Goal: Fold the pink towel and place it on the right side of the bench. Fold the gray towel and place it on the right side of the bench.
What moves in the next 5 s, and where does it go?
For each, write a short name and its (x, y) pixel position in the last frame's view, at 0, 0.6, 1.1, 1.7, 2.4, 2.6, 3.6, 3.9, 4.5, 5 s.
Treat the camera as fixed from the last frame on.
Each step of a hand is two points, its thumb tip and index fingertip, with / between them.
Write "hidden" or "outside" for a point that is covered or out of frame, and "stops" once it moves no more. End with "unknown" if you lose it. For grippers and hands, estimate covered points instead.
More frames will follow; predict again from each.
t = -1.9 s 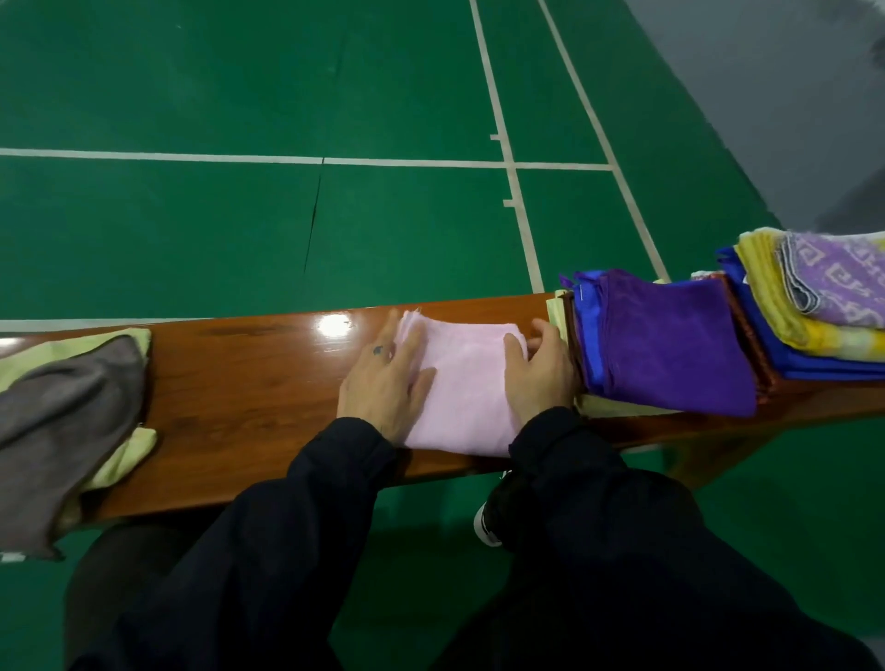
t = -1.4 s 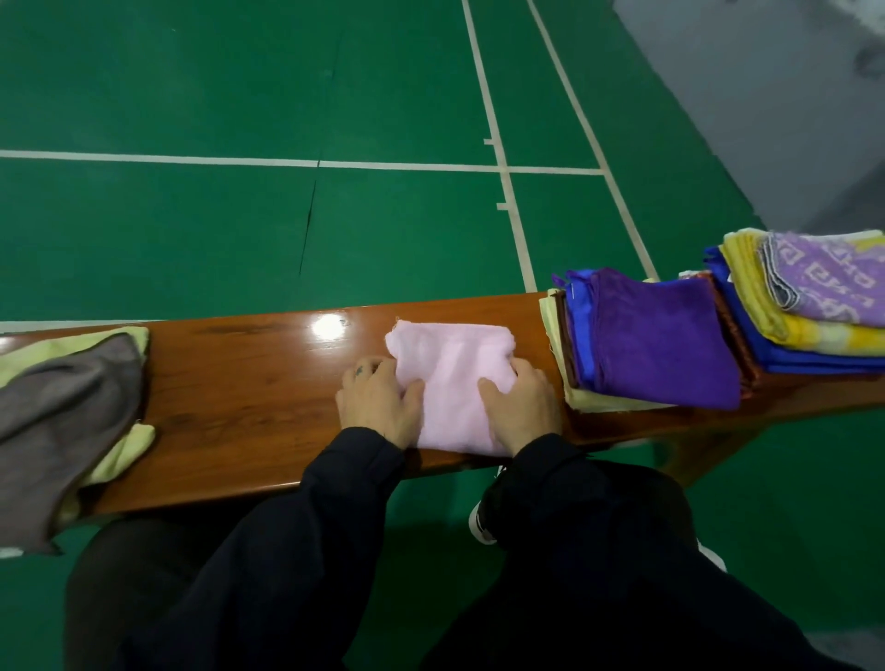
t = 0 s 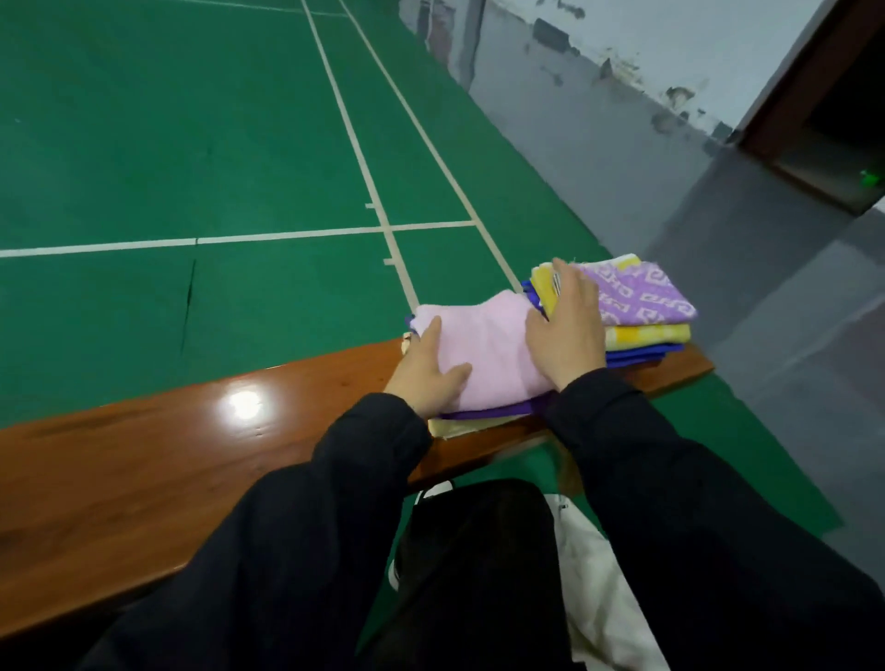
gray towel: outside outside outside (94, 450) (221, 390) (232, 364) (283, 443) (284, 443) (264, 441) (258, 443)
left hand: (466, 362)/(438, 318) (309, 384)/(313, 372) outside (39, 418)/(69, 395) (20, 349)/(44, 335) outside/(7, 374) (156, 423)/(152, 433) (164, 415)/(152, 435) (201, 515)/(192, 485) (198, 565)/(219, 530)
right hand: (540, 310)/(555, 267) (318, 397)/(317, 399) (140, 505)/(140, 508) (63, 458)/(26, 334) (277, 318)/(302, 315) (295, 360)/(311, 356) (347, 380)/(354, 394) (350, 383)/(363, 400) (266, 447)/(275, 409) (256, 527)/(232, 495)

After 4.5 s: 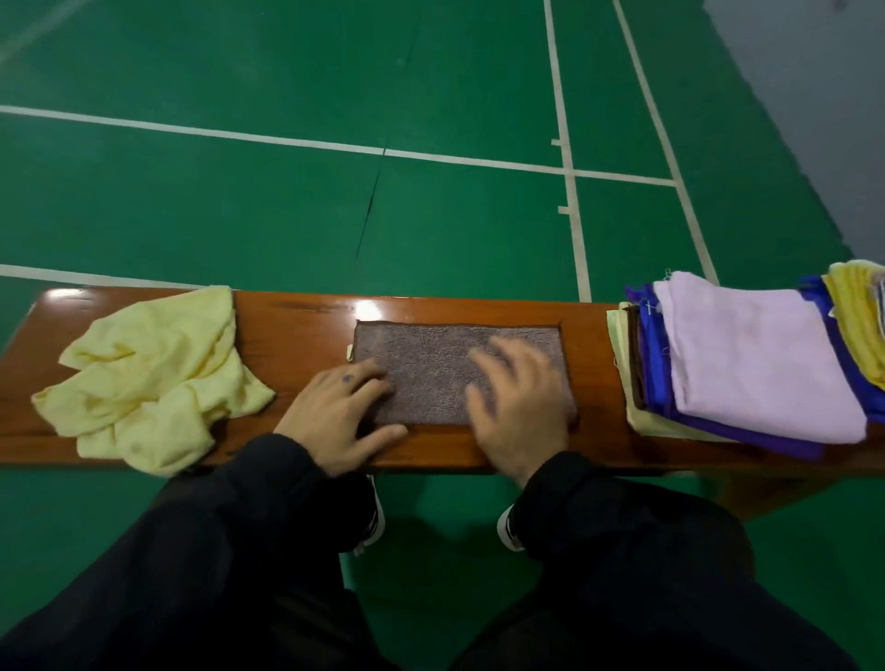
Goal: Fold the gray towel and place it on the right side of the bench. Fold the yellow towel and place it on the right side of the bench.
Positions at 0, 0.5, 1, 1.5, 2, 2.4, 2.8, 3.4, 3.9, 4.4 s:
gray towel: (449, 371) (443, 375) (483, 404) (488, 384) (483, 383) (489, 377) (706, 311) (754, 345) stops
pale yellow towel: (155, 378) (155, 378) (155, 378) (155, 378) (155, 378) (155, 378) (155, 378) (155, 378) (134, 381) (358, 403)
left hand: (403, 427)/(389, 393) (390, 469)/(407, 443) (443, 503)/(461, 449) (457, 363)/(439, 385) (457, 360)/(432, 364) (460, 373)/(445, 366) (669, 302)/(641, 246) (673, 350)/(668, 341) (260, 400)/(206, 362) (379, 375)/(388, 371)
right hand: (470, 384)/(481, 348) (449, 458)/(429, 418) (511, 459)/(498, 451) (527, 360)/(535, 387) (527, 368)/(535, 378) (529, 359)/(539, 366) (829, 291)/(880, 276) (708, 346)/(703, 339) (421, 391)/(419, 394) (361, 452)/(376, 368)

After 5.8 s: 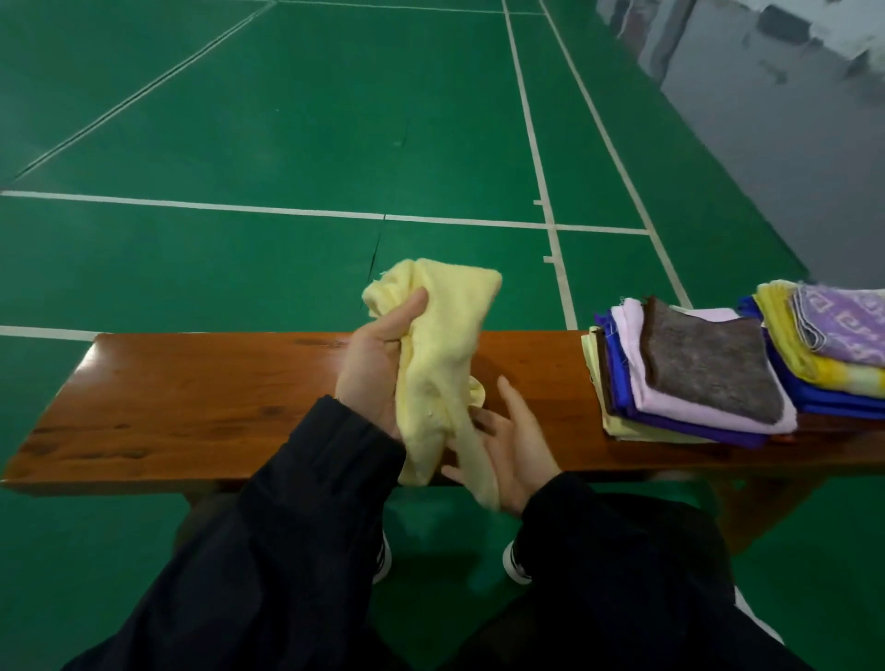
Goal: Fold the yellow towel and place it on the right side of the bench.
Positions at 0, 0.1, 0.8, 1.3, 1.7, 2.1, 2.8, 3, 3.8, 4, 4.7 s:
pale yellow towel: (437, 362) (451, 364) (436, 377) (438, 416) (435, 470) (422, 508) (429, 430) (435, 472) (435, 497) (428, 489) (416, 389)
left hand: (431, 298)/(471, 314) (450, 313)/(483, 319) (327, 307)/(362, 315) (403, 431)/(411, 435) (367, 423)/(388, 446) (337, 437)/(357, 437) (292, 405)/(338, 411) (327, 472)/(352, 480) (353, 465)/(371, 448) (330, 419)/(353, 421) (248, 183)/(262, 210)
right hand: (490, 377)/(447, 404) (492, 355)/(429, 388) (560, 310)/(541, 308) (576, 346)/(536, 339) (539, 419)/(521, 417) (523, 462)/(519, 462) (595, 379)/(565, 347) (574, 450)/(556, 443) (550, 433)/(528, 440) (566, 418)/(545, 411) (673, 167)/(671, 199)

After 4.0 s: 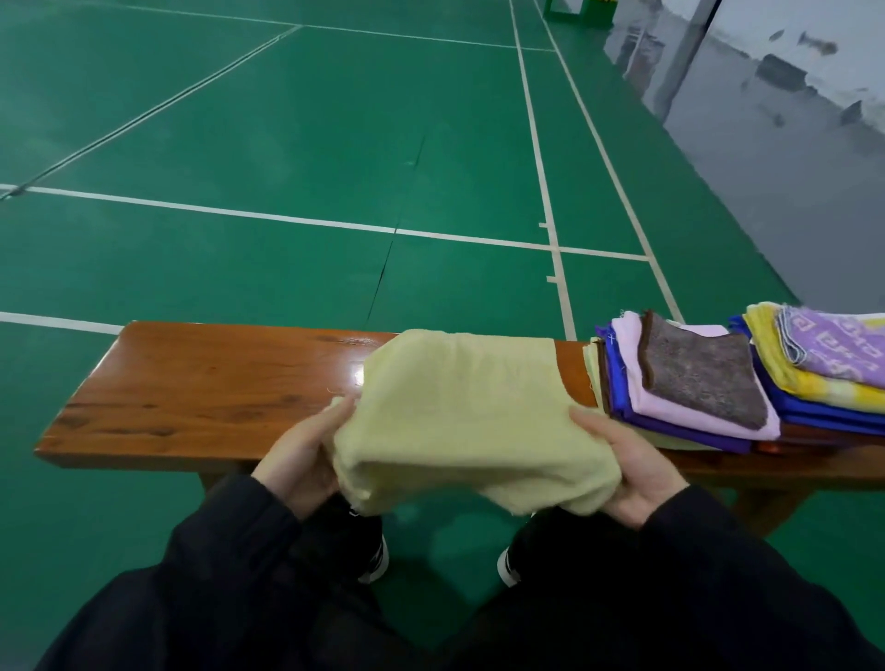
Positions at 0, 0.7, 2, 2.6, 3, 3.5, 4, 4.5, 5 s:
pale yellow towel: (470, 419) (472, 331) (491, 296) (466, 293) (458, 441) (451, 422) (447, 419) (447, 416) (453, 405)
left hand: (355, 400)/(373, 406) (313, 184)/(322, 207) (307, 175)/(304, 144) (291, 269)/(282, 246) (340, 461)/(339, 438) (348, 401)/(342, 375) (348, 384)/(338, 365) (357, 374)/(329, 349) (444, 414)/(428, 376)
right hand: (569, 411)/(550, 406) (668, 190)/(666, 216) (692, 199)/(701, 190) (668, 294)/(669, 296) (598, 442)/(591, 433) (560, 359)/(563, 351) (546, 356)/(546, 356) (532, 359)/(550, 343) (455, 397)/(473, 361)

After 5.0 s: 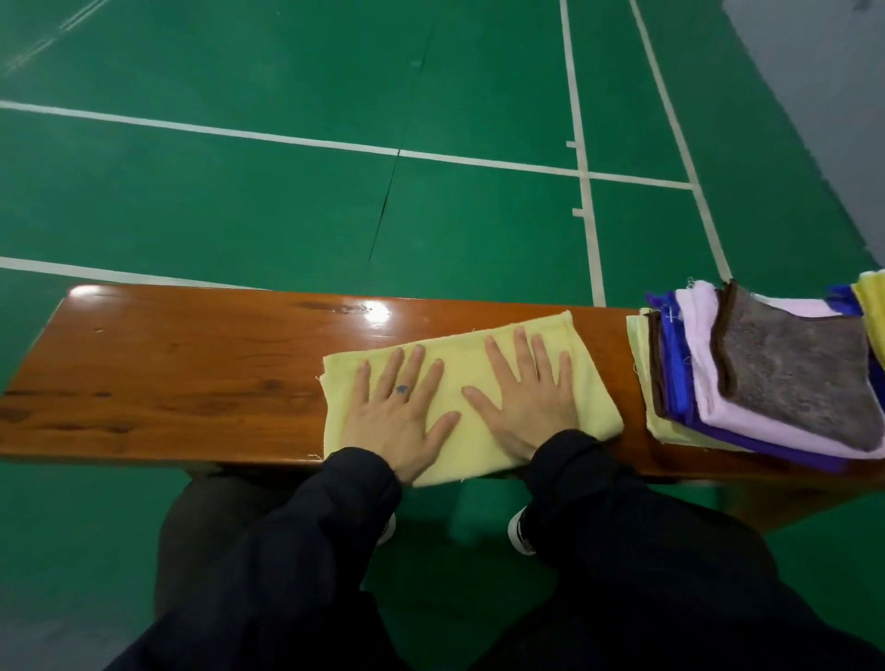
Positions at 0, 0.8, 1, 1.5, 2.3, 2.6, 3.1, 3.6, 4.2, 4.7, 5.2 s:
pink towel: (733, 415) (733, 415) (733, 415) (733, 415) (733, 415) (733, 415) (733, 415) (733, 415) (733, 415) (733, 415) (754, 446)
pale yellow towel: (467, 394) (489, 402) (504, 410) (527, 414) (529, 382) (523, 374) (523, 376) (528, 390) (811, 343) (773, 363) (766, 369)
left hand: (456, 410)/(436, 358) (456, 519)/(452, 475) (487, 536)/(474, 511) (471, 460)/(482, 451) (480, 324)/(484, 325) (477, 306)/(473, 312) (484, 298)/(447, 300) (495, 361)/(473, 355) (723, 309)/(656, 243) (757, 344)/(654, 321) (761, 365)/(646, 351)
right hand: (470, 386)/(493, 337) (451, 580)/(459, 456) (500, 531)/(484, 474) (572, 459)/(548, 446) (594, 337)/(595, 370) (584, 331)/(584, 362) (576, 341)/(615, 335) (560, 365)/(582, 356) outside (845, 386)/(837, 379) (819, 411)/(846, 401)

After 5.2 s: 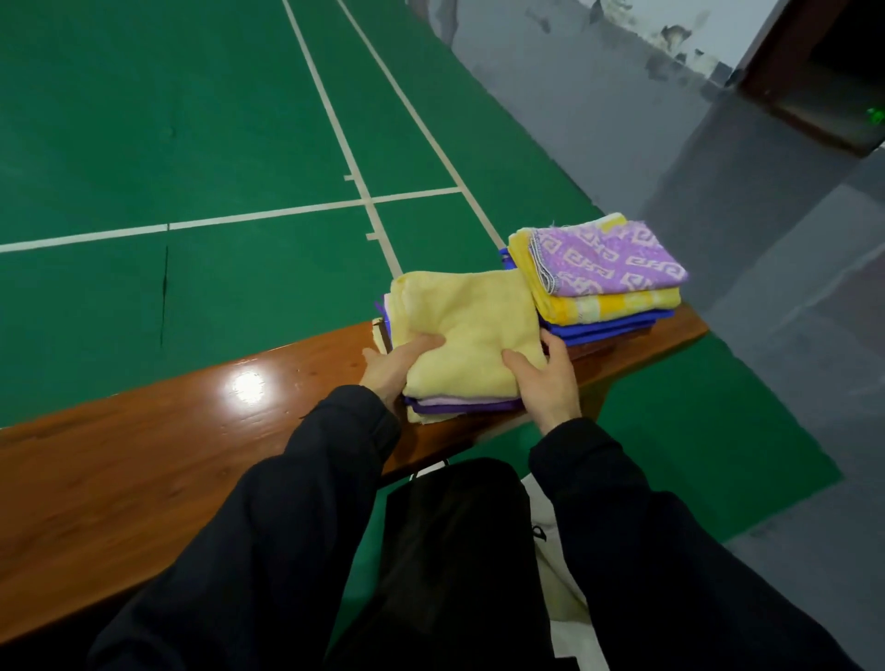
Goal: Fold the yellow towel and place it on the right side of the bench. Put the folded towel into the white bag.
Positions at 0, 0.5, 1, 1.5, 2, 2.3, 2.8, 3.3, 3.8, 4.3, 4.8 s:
pink towel: (456, 401) (425, 458) (391, 497) (486, 487) (683, 662) (632, 651) (634, 639) (636, 630) (637, 624) (593, 580) (579, 562)
pale yellow towel: (466, 332) (420, 378) (378, 416) (502, 374) (753, 552) (683, 573) (685, 574) (587, 602) (588, 641) (565, 612) (543, 582)
stack of folded purple, blue and other towels: (463, 401) (428, 461) (387, 511) (471, 504) outside (630, 647) (647, 593) (579, 616) (584, 644) (567, 597) (545, 576)
white bag: (560, 581) (560, 581) (560, 581) (560, 581) (560, 581) (560, 581) (581, 545) (602, 549) (595, 559) (621, 552) (616, 536)
left hand: (448, 332)/(392, 349) (397, 391)/(393, 399) (337, 426)/(344, 435) (454, 363)/(458, 360) (681, 524)/(701, 514) (637, 535)/(642, 535) (555, 558)/(547, 536) (523, 573)/(534, 558) (533, 552)/(548, 539) (571, 518)/(569, 511) (568, 507)/(567, 509)
right hand: (503, 351)/(526, 334) (457, 374)/(468, 381) (419, 398)/(425, 392) (552, 396)/(536, 392) (804, 594)/(780, 567) (711, 608)/(694, 591) (691, 601)/(686, 590) (605, 604)/(596, 604) (605, 644)/(608, 635) (589, 610)/(582, 593) (583, 566)/(587, 563)

